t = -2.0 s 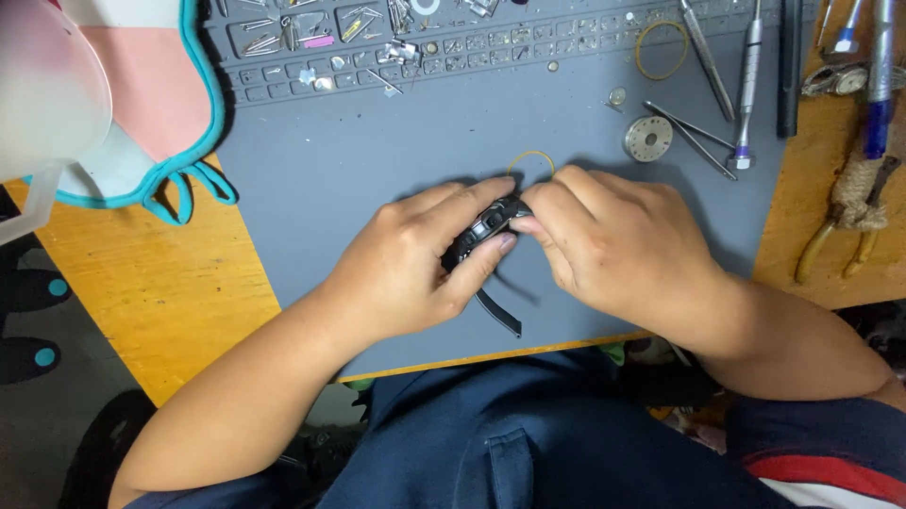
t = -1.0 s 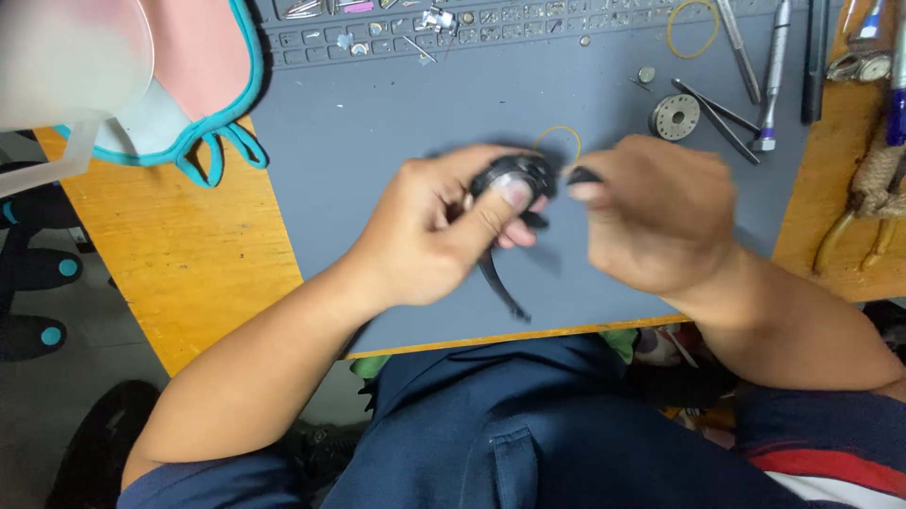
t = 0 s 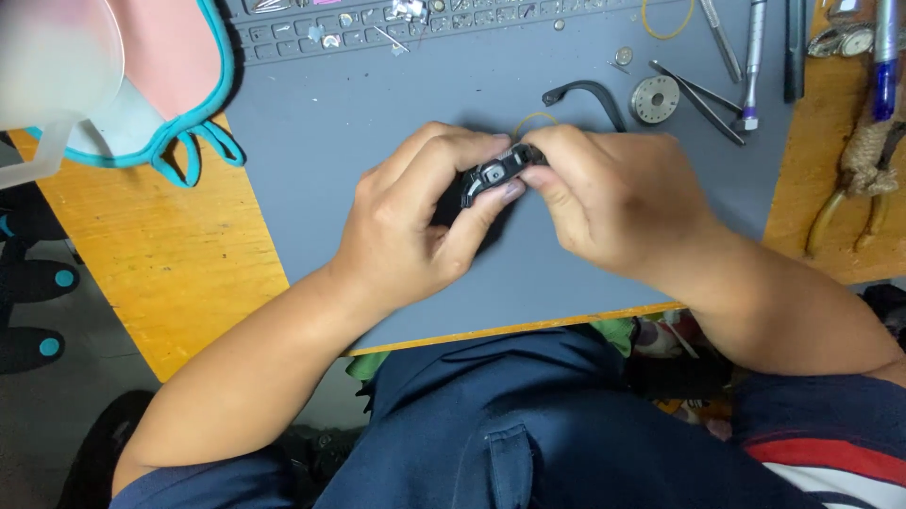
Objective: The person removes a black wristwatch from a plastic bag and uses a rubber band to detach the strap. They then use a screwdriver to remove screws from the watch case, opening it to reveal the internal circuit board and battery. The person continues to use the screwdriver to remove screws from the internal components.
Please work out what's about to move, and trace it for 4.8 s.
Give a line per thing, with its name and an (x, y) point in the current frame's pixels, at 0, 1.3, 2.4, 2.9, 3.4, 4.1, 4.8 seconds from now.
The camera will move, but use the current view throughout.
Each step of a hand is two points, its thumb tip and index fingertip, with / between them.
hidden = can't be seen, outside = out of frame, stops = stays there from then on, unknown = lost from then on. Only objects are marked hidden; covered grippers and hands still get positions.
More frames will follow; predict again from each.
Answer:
black digital watch case: (498, 173) (498, 158) (476, 80) (473, 67) (486, 94) (496, 121) (514, 142)
short black watch strap: hidden (557, 161) (536, 194) stops
left hand: (508, 186)/(499, 152) (509, 176)/(498, 142) (442, 92)/(469, 66) (466, 95)/(460, 10) (432, 95)/(478, 41) (447, 133)/(495, 60) (480, 163)/(508, 82)
right hand: (534, 169)/(538, 154) (563, 172)/(568, 164) (557, 119)/(566, 101) (587, 100)/(543, 127) (542, 140)/(565, 137) (550, 127)/(567, 130) (509, 174)/(542, 100)

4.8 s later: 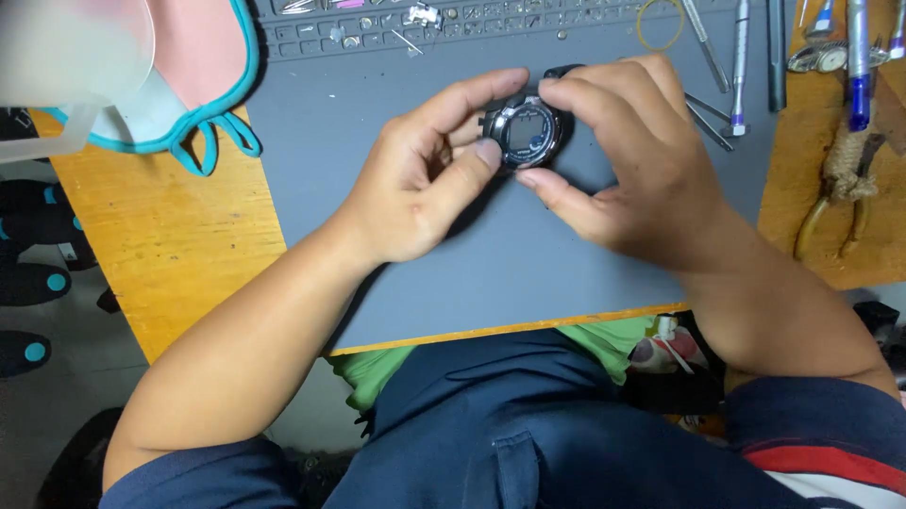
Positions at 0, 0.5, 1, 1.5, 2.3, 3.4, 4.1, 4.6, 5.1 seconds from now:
black digital watch case: (525, 131) (519, 139) (523, 122) (520, 117) (505, 96) (525, 121) (532, 132) (531, 119) (508, 107)
left hand: (494, 148)/(521, 76) (512, 185)/(533, 88) (515, 165)/(520, 71) (500, 154)/(512, 59) (467, 109)/(489, 46) (483, 120)/(516, 68) (518, 160)/(537, 158) (513, 163)/(538, 76) (514, 121)/(523, 119)
right hand: (519, 163)/(551, 92) (524, 169)/(568, 139) (527, 154)/(574, 106) (534, 145)/(577, 102) (526, 176)/(522, 162) (520, 158)/(555, 85) (573, 119)/(556, 89) (547, 134)/(560, 89) (726, 2)/(753, 61)

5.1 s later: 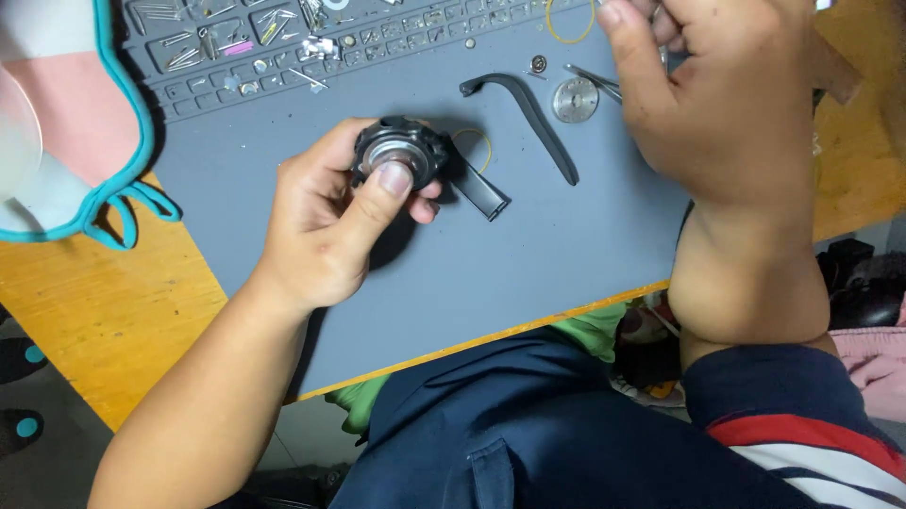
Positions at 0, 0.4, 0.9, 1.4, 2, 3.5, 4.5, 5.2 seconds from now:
black digital watch case: (398, 156) (435, 191) (429, 193) (432, 193) (442, 208) (416, 192) (422, 173) (417, 171)
long curved black watch strap: (528, 110) (528, 110) (528, 110) (528, 110) (528, 110) (556, 141) hidden (524, 69)
short black watch strap: (474, 185) (474, 185) (474, 185) (474, 185) (474, 185) (518, 62) (540, 73) hidden
silver screwdriver with purple band: (660, 45) (660, 45) (660, 45) (680, 16) (690, 47) (505, 112) (617, 74) (519, 163)
left hand: (403, 173)/(420, 162) (444, 196)/(456, 190) (433, 195)/(461, 190) (425, 195)/(464, 184) (445, 215)/(456, 200) (425, 208)/(424, 169) (427, 203)/(403, 131) (422, 194)/(419, 164)
right hand: outside/(654, 57) (648, 6)/(685, 38) outside/(812, 47) (700, 46)/(709, 30) (688, 5)/(724, 42) (496, 160)/(485, 128) (576, 78)/(565, 60) (476, 170)/(481, 146)

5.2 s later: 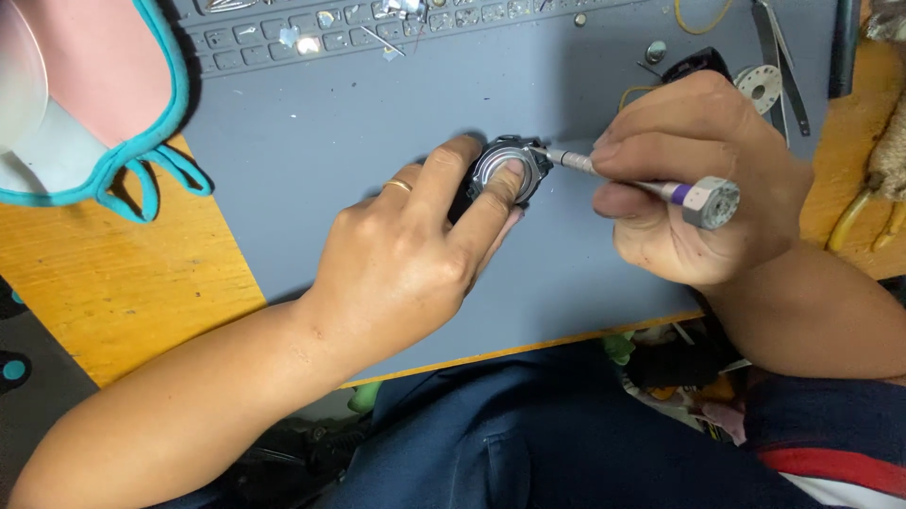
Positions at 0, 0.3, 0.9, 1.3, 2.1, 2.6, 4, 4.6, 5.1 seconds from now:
silver screwdriver with purple band: (637, 180) (628, 178) (617, 161) (605, 158) (613, 158) (633, 158) (638, 163) (635, 166) (631, 177)
right hand: (602, 191)/(607, 157) (593, 187)/(598, 158) (603, 155)/(620, 101) (571, 180)/(590, 106) (573, 175)/(595, 116) (573, 164)/(603, 110) (587, 158)/(635, 132) (576, 161)/(609, 149) (572, 166)/(662, 162)

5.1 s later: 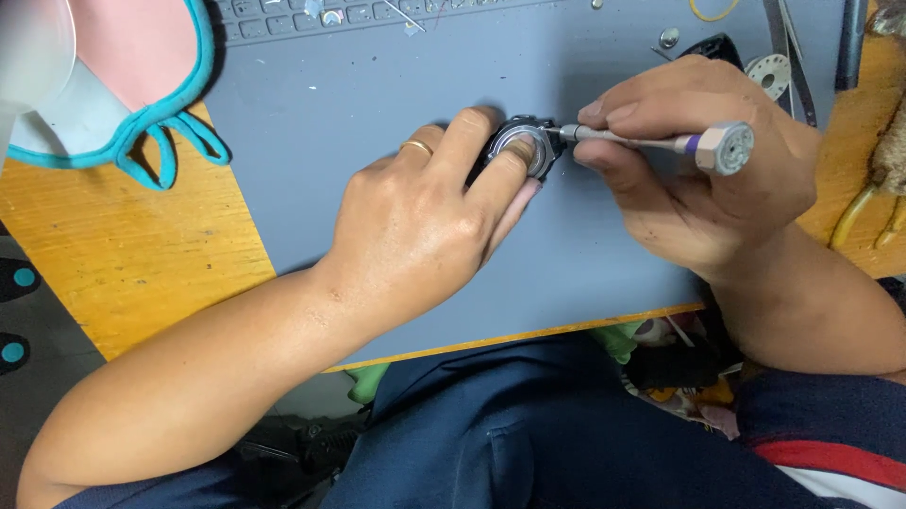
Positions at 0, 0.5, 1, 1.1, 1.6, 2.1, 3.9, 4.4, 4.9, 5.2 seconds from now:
black digital watch case: (522, 148) (521, 150) (521, 150) (520, 148) (508, 161) (501, 168) (508, 174) (507, 174) (512, 169) (513, 161)
silver screwdriver with purple band: (644, 141) (637, 132) (658, 143) (703, 133) (586, 144) (564, 141) hidden hidden hidden outside
left hand: (530, 168)/(520, 140) (530, 169)/(519, 138) (478, 191)/(520, 145) (471, 198)/(522, 147) (461, 227)/(521, 161) (467, 233)/(516, 167) (503, 252)/(508, 167) (499, 254)/(504, 168) (497, 232)/(506, 161) (457, 207)/(515, 156)
right hand: (585, 137)/(677, 117) (602, 146)/(665, 110) (622, 149)/(645, 93) (660, 130)/(673, 104) (555, 134)/(561, 134) (532, 151)/(575, 134) unknown

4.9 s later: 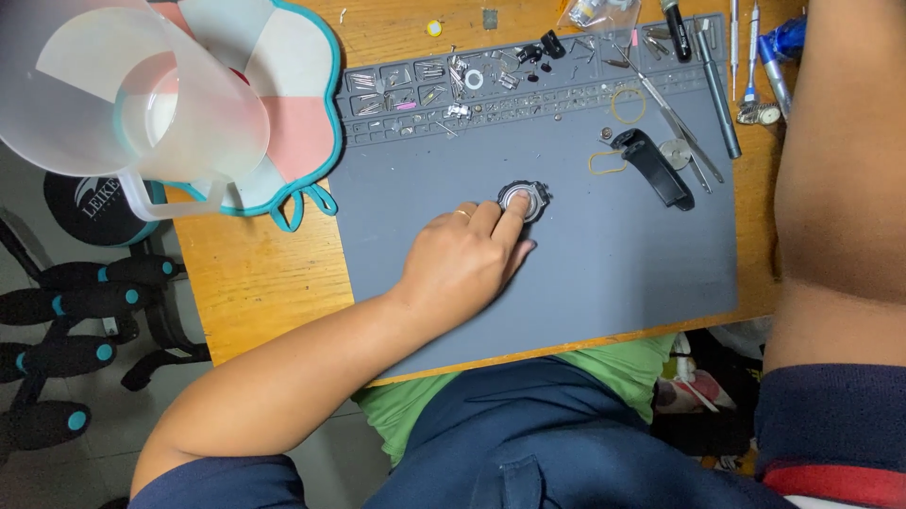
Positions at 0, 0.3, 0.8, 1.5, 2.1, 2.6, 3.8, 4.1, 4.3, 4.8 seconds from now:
silver screwdriver with purple band: hidden (680, 70) (560, 155) (546, 162) (542, 162) (542, 163) (547, 166) (547, 159) (545, 174) (549, 155)
left hand: (517, 243)/(520, 196) (491, 230)/(525, 193) stops

